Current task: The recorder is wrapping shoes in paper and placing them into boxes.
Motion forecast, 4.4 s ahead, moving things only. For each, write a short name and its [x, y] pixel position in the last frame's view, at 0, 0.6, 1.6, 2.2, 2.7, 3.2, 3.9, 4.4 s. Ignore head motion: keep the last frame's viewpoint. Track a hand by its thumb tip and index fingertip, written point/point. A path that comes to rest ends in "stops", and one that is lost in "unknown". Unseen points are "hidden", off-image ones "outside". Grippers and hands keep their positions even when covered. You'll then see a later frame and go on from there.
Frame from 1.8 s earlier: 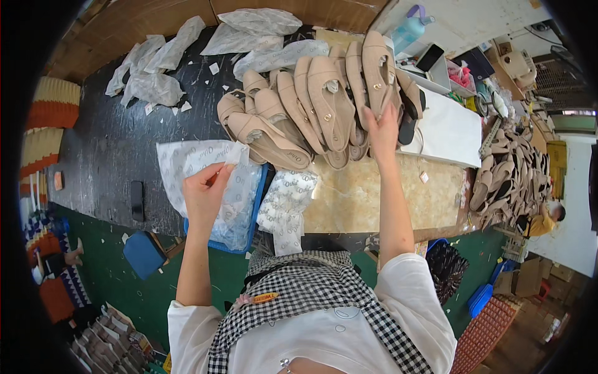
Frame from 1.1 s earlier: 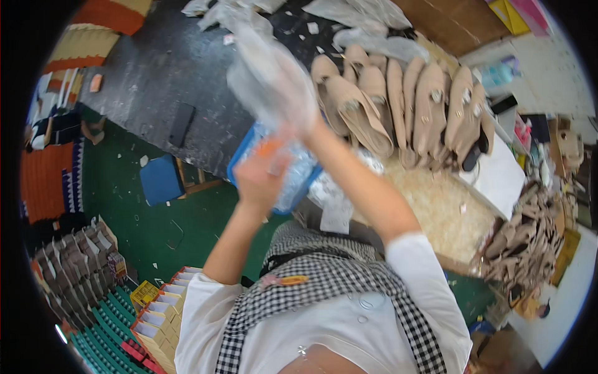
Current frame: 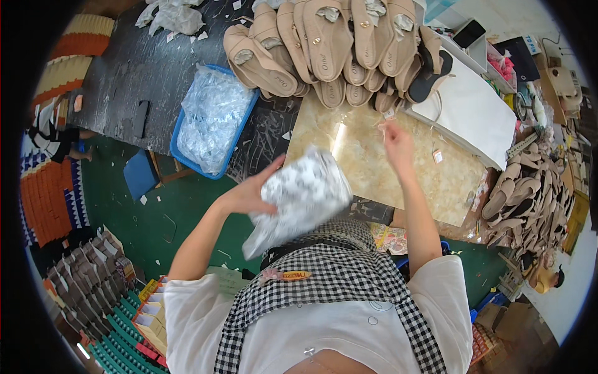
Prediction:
stack of printed white paper shoe bags: [304, 194] [308, 128] [285, 140] [262, 162] [324, 171] [311, 154] [162, 167] [223, 159]
printed white paper shoe bag: hidden hidden hidden hidden [243, 185] [243, 185] [243, 185] [329, 175]
left hand: [276, 210]/[280, 156] [302, 159]/[291, 125] [255, 165]/[291, 142] [221, 138]/[279, 119] [247, 146]/[281, 145] [294, 143]/[298, 138] [118, 198]/[111, 164] [212, 186]/[218, 161]
right hand: [377, 131]/[375, 132] [292, 200]/[334, 142] [278, 177]/[303, 139] [274, 226]/[259, 203] [358, 184]/[372, 169] [348, 166]/[378, 153] [264, 156]/[265, 142] [357, 178]/[359, 178]

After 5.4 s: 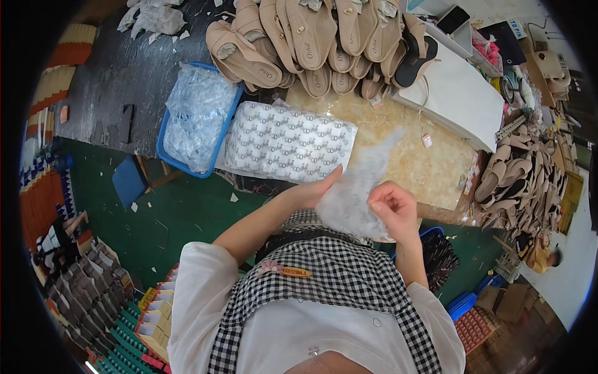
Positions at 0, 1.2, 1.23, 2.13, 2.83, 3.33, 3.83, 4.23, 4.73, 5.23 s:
printed white paper shoe bag: [358, 192] [106, 148] [102, 155] [107, 117] [118, 106] [125, 95] [118, 94] [99, 40] hidden hidden
beige slingback shoe: [245, 58] [245, 58] [245, 58] [245, 58] [228, 53] [158, 125] [171, 117] [100, 37] hidden hidden
left hand: [340, 168]/[350, 175] [142, 100]/[136, 89] [145, 100]/[140, 88] [139, 118]/[152, 110] [135, 105]/[138, 113] [145, 98]/[145, 97] [188, 141]/[185, 135] [164, 126]/[163, 117] [344, 157]/[333, 150] [326, 146]/[318, 153]
right hand: [374, 202]/[373, 198] [183, 104]/[187, 109] [179, 107]/[184, 110] [150, 109]/[153, 97] [254, 54]/[257, 43] [215, 135]/[188, 117] [219, 134]/[216, 117] [116, 104]/[114, 92] [343, 173]/[339, 162] [355, 169]/[354, 158]

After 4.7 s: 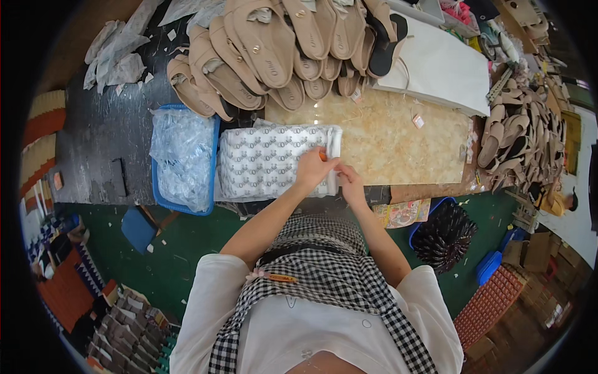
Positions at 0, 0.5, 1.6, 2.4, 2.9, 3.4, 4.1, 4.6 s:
stack of printed white paper shoe bags: [276, 162] [276, 162] [276, 162] [276, 162] [262, 162] [284, 164] [264, 161] [276, 173]
left hand: [339, 160]/[326, 155] [318, 152]/[312, 161] [147, 152]/[148, 160] [193, 148]/[203, 150] [254, 148]/[253, 105] [279, 155]/[275, 122] [227, 188]/[248, 165] [263, 214]/[266, 192]
right hand: [342, 174]/[336, 165] [353, 168]/[349, 158] [218, 141]/[219, 141] [204, 158]/[204, 143] [292, 166]/[289, 159] [338, 164]/[354, 143] [331, 178]/[320, 162] [329, 201]/[321, 191]

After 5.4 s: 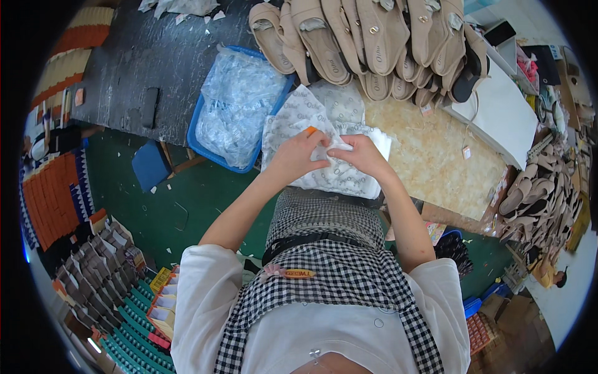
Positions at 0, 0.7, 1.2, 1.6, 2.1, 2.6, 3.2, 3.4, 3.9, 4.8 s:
printed white paper shoe bag: [304, 122] [198, 102] [235, 104] [236, 89] [247, 92] [233, 87] [272, 79] [273, 77] [266, 82] outside
beige slingback shoe: [477, 51] [477, 51] [477, 51] [477, 51] [477, 51] [477, 51] [485, 50] [479, 50] [320, 95] hidden
left hand: [326, 164]/[324, 146] [172, 122]/[177, 113] [215, 105]/[229, 99] [211, 105]/[203, 76] [189, 110]/[207, 111] [208, 101]/[221, 89] [269, 82]/[268, 79] [272, 74]/[270, 74] [284, 99]/[283, 91] [259, 58]/[262, 61]
right hand: [332, 154]/[333, 148] [197, 96]/[198, 82] [237, 107]/[237, 97] [264, 107]/[249, 85] [237, 46]/[223, 29] [251, 110]/[256, 104] [490, 65]/[499, 72] [473, 63]/[481, 69] [335, 149]/[311, 129] [455, 82]/[476, 78]

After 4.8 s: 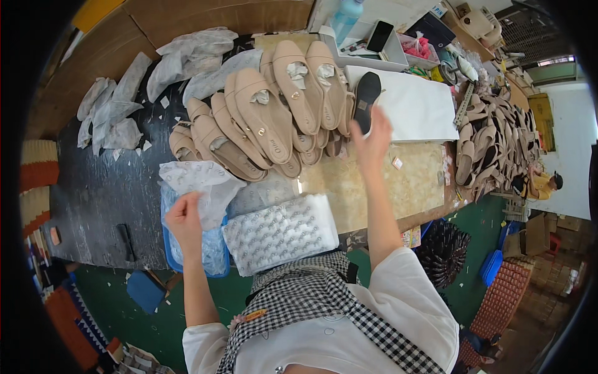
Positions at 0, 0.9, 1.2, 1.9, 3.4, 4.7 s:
printed white paper shoe bag: [204, 185] [203, 201] [178, 87] stops
beige shoe with black sole: [365, 101] [210, 216] hidden hidden hidden hidden
printed white paper shoe bag: [264, 194] [264, 194] [264, 194] [307, 178] [226, 233] [166, 240]
beige slingback shoe: [297, 86] [297, 86] [297, 86] [297, 86] [297, 86] [220, 249]
left hand: [193, 193]/[197, 193] [251, 261]/[251, 249] [225, 239]/[224, 231] [229, 226]/[273, 209] [207, 234]/[210, 233] [187, 235]/[183, 225]
right hand: [353, 123]/[369, 108] [224, 209]/[206, 209] [258, 206]/[259, 202] [351, 161]/[345, 141] [313, 133]/[315, 129] [277, 229]/[247, 228]

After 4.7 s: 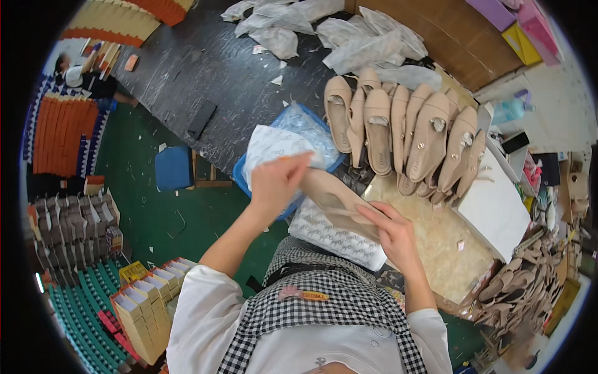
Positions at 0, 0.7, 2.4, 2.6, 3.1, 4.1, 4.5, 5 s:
printed white paper shoe bag: [363, 52] [363, 52] [363, 52] [363, 52] [322, 53] [331, 48] hidden hidden
printed white paper shoe bag: [278, 151] [219, 37] hidden hidden hidden hidden hidden hidden
beige slingback shoe: [341, 201] [222, 40] hidden hidden hidden hidden hidden hidden
pile of paper-wrapped shoes: [276, 21] [276, 21] [227, 6] [233, 8] stops
pile of paper-wrapped shoes: [372, 39] [372, 39] [372, 39] [375, 45] [330, 34] [321, 26] stops
left hand: [306, 165]/[309, 154] [251, 152]/[251, 138] [261, 13]/[258, 3] [348, 37]/[357, 17] [310, 43]/[309, 33] [267, 39]/[256, 32] [312, 62]/[311, 48] [377, 241]/[369, 229]
right hand: [383, 222]/[367, 203] [217, 61]/[225, 47] [362, 77]/[375, 64] [398, 71]/[426, 71] [334, 38]/[354, 29] [340, 180]/[347, 175] [379, 286]/[382, 281] [371, 248]/[377, 241]

